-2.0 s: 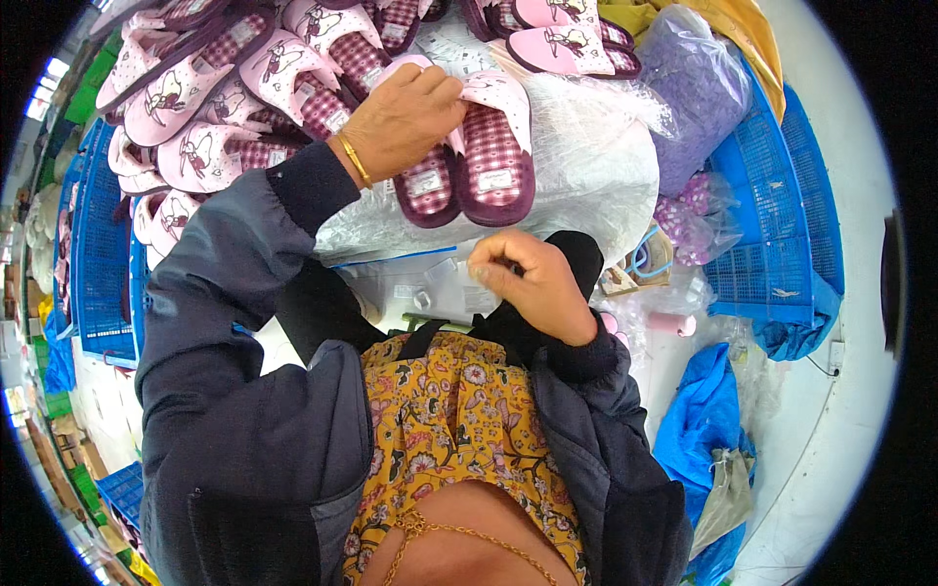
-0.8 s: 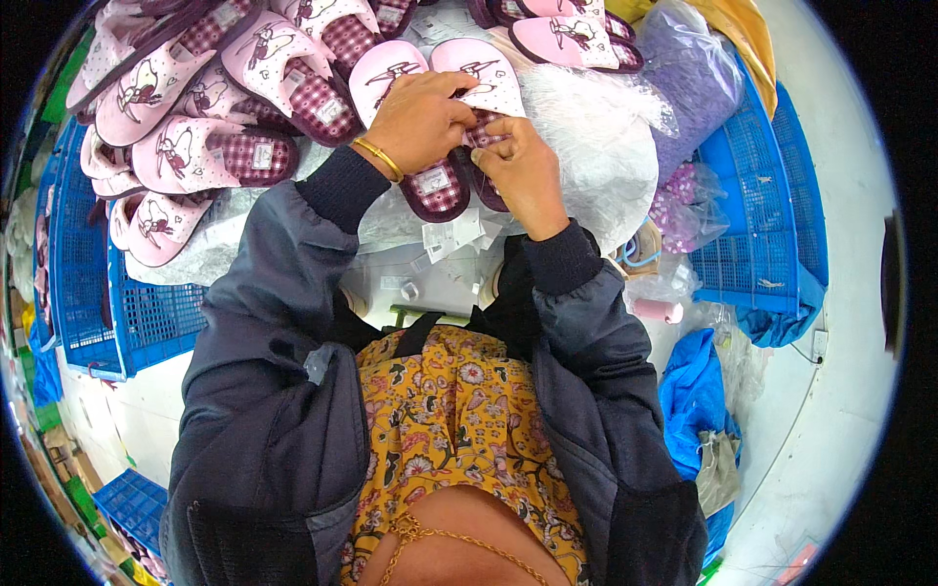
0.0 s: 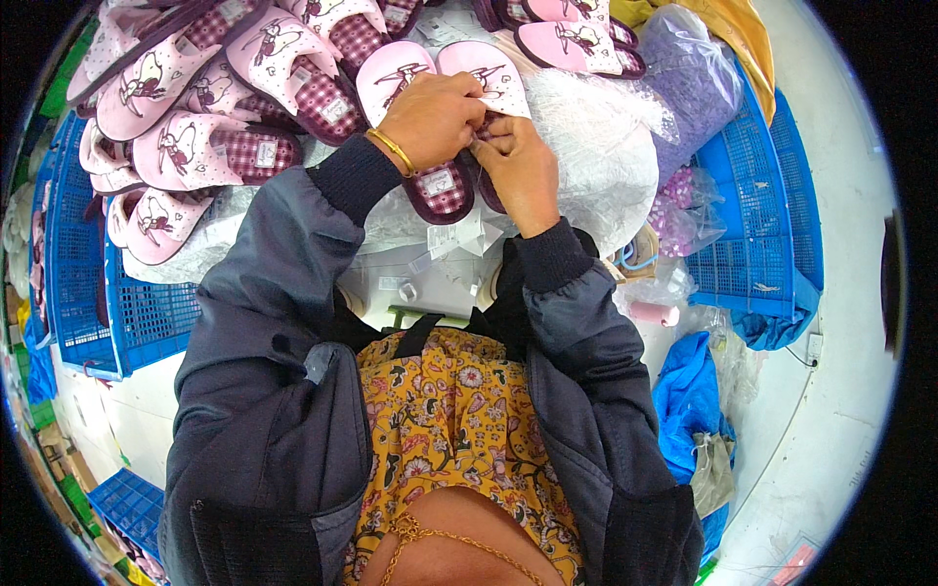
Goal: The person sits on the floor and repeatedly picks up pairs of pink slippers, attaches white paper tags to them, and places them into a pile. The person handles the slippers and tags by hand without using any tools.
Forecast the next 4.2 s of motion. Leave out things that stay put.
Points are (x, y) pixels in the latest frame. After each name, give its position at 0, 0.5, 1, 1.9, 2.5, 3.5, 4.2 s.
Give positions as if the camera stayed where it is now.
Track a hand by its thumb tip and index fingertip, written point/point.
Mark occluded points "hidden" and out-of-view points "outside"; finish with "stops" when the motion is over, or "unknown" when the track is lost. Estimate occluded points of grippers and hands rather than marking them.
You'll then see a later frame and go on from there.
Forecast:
white barcode tag: (454, 236) (481, 232) hidden hidden hidden hidden hidden
left hand: (468, 125)/(470, 121) (478, 105)/(481, 99) (419, 118)/(424, 109) (428, 130)/(450, 119) (428, 131)/(452, 121) (439, 128)/(445, 118) (435, 111)/(437, 97)
right hand: (477, 147)/(494, 135) (485, 131)/(486, 122) (493, 129)/(492, 122) (462, 153)/(472, 131) (465, 150)/(477, 128) (456, 140)/(466, 128) (499, 162)/(506, 149)

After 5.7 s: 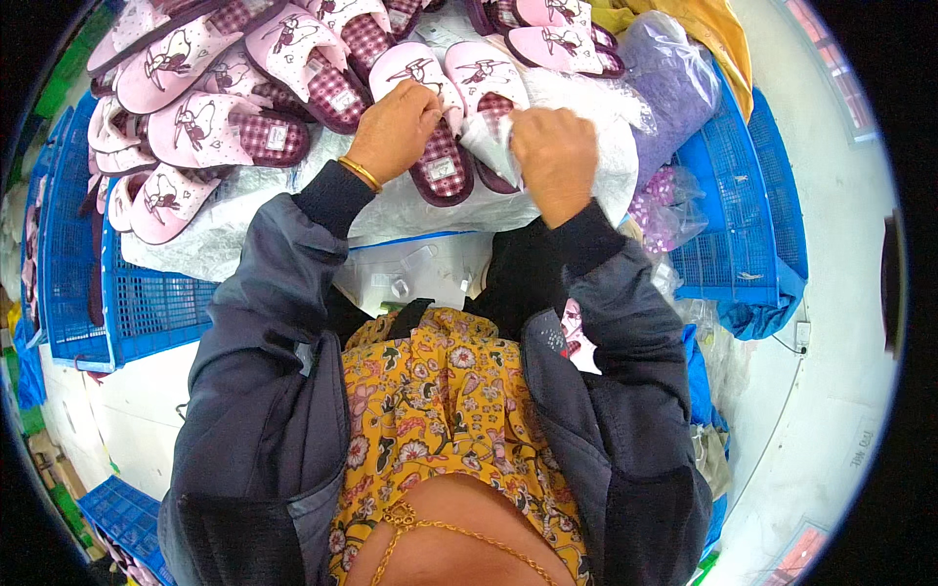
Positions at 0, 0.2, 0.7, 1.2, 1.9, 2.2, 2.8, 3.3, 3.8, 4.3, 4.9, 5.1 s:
white barcode tag: (490, 145) (488, 145) (474, 168) (478, 171) (477, 173) (478, 174) (479, 175) (480, 174) (478, 181) stops
left hand: (435, 111)/(431, 107) (437, 114)/(433, 106) (442, 103)/(445, 106) (451, 127)/(456, 123) (447, 133)/(454, 126) (449, 134)/(453, 126) (449, 133)/(454, 127) (449, 133)/(455, 129) (454, 141)/(461, 133) (454, 146)/(457, 137) (455, 148)/(452, 144) (454, 149)/(451, 145)
right hand: (519, 134)/(520, 125) (471, 171)/(474, 154) (486, 157)/(486, 139) (486, 147)/(487, 141) (480, 150)/(487, 143) (480, 150)/(490, 147) (478, 160)/(490, 156) (483, 150)/(490, 142) (472, 150)/(481, 128) (469, 150)/(479, 128) (467, 151)/(471, 130) (466, 155)/(472, 131)

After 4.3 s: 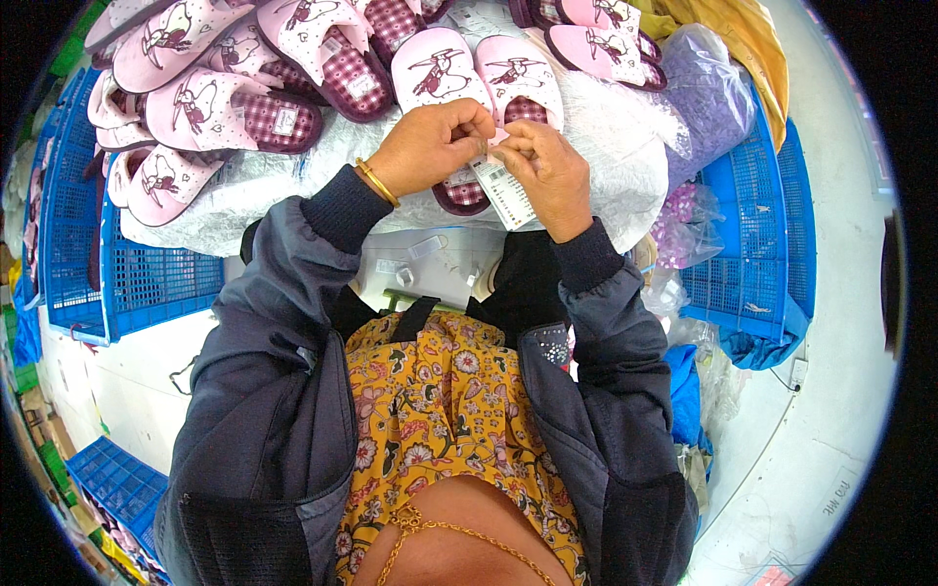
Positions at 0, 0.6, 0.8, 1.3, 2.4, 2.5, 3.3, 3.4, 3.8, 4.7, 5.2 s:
pair of pink slippers: (478, 113) (478, 113) (478, 113) (478, 113) (478, 113) (478, 113) (478, 112) (479, 106) (529, 152) hidden hidden
white barcode tag: (504, 190) (504, 194) (505, 195) (503, 198) (499, 196) (499, 196) (500, 194) (491, 190) (574, 243) hidden hidden
left hand: (482, 147)/(486, 139) (482, 150)/(480, 146) (481, 151)/(478, 147) (479, 153)/(476, 148) (479, 153)/(477, 147) (479, 153)/(477, 147) (372, 134)/(371, 128) (374, 130)/(374, 127) (383, 139)/(382, 134) (374, 148)/(375, 142) (373, 141)/(372, 139)
right hand: (497, 155)/(511, 132) (495, 156)/(502, 134) (493, 159)/(503, 134) (489, 161)/(502, 139) (496, 159)/(499, 136) (495, 159)/(498, 136) (482, 124)/(503, 86) (493, 113)/(503, 88) (577, 150)/(581, 124) (635, 40)/(633, 15) (631, 37)/(616, 20)

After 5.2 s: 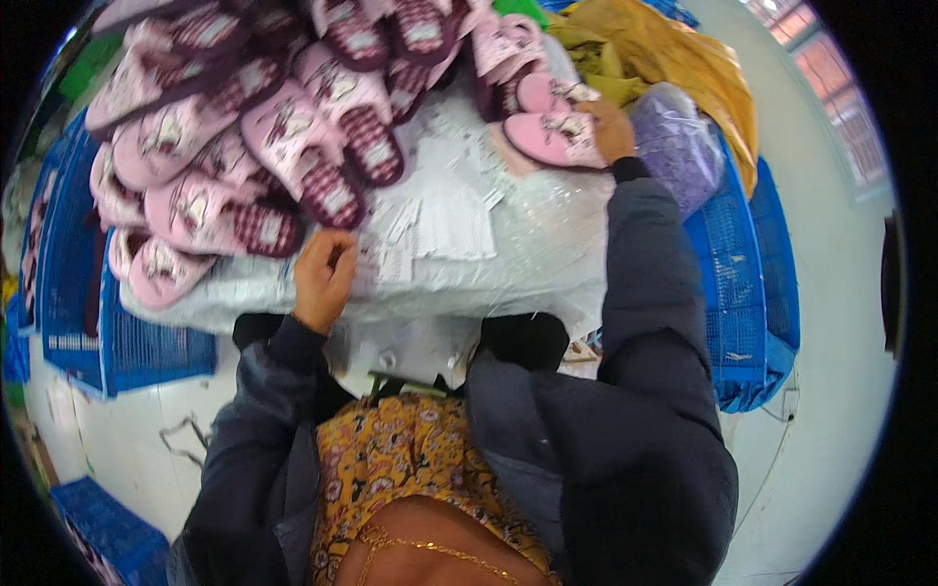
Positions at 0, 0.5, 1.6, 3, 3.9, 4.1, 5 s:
pair of pink slippers: (563, 123) (511, 152) (482, 208) stops
pink paper tag: hidden hidden hidden (523, 140) (512, 131) (529, 133) (578, 103)
left hand: (349, 249)/(348, 246) (365, 247)/(360, 235) (396, 216)/(393, 201) (401, 220)/(398, 207) (397, 222)/(396, 208) (401, 222)/(400, 209) (408, 215)/(402, 201)
right hand: (592, 115)/(577, 100) (564, 137)/(558, 123) (544, 152)/(555, 138) (531, 160)/(536, 132) (524, 145)/(535, 137) (537, 141)/(545, 138) (576, 119)/(577, 124)

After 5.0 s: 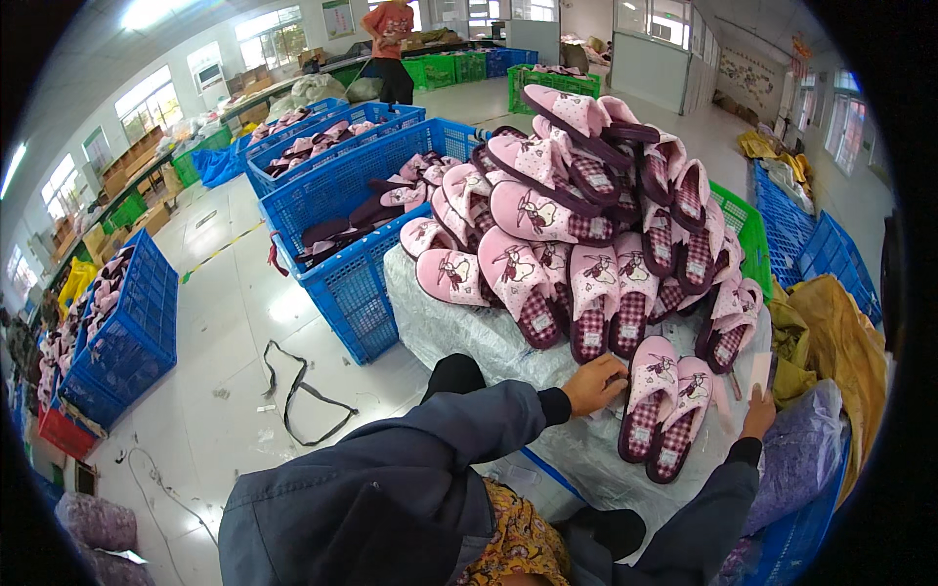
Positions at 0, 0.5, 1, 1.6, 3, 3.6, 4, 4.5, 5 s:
pink paper tag: (759, 374) (682, 433) (664, 426) (669, 439) (691, 456) (632, 533) (629, 527) (632, 516) (629, 518)
left hand: (618, 382)/(620, 371) (669, 421)/(666, 429) (663, 412)/(655, 422) (667, 428)/(656, 433) (698, 446)/(687, 443) (642, 529)/(631, 521) (639, 519)/(625, 515) (631, 512)/(633, 505) (623, 521)/(630, 518)
right hand: (751, 386)/(750, 392) (679, 446)/(674, 463) (660, 505)/(670, 504) (641, 493)/(632, 488) (618, 557)/(614, 553) (644, 540)/(646, 533) (665, 537)/(670, 528) (637, 525)/(655, 517) (634, 525)/(640, 521)

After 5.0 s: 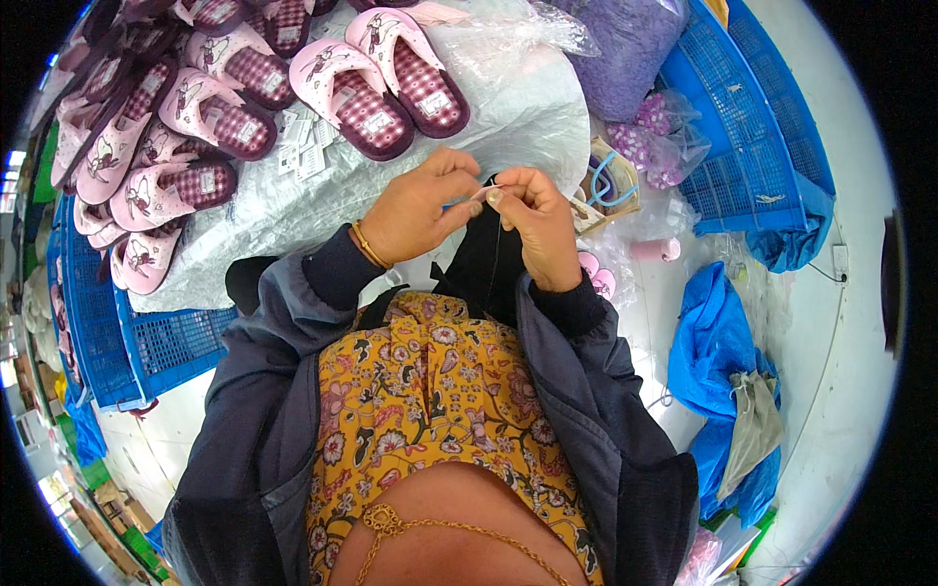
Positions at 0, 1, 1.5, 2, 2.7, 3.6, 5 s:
pink paper tag: (478, 195) (421, 259) (429, 241) (411, 259) (405, 262) hidden hidden
white barcode tag: hidden hidden hidden hidden hidden (338, 200) (360, 267)
thin clear tag string: (494, 234) (452, 220) (446, 211) hidden hidden hidden hidden
left hand: (475, 205)/(478, 194) (347, 184)/(335, 170) (304, 188)/(303, 173) (307, 182)/(307, 167) (310, 182)/(303, 170) (342, 263)/(334, 255) (359, 238)/(357, 232)
right hand: (493, 195)/(496, 184) (454, 214)/(453, 200) (441, 215)/(440, 201) (413, 215)/(412, 203) (401, 216)/(401, 206) (355, 199)/(356, 198) (370, 230)/(374, 219)

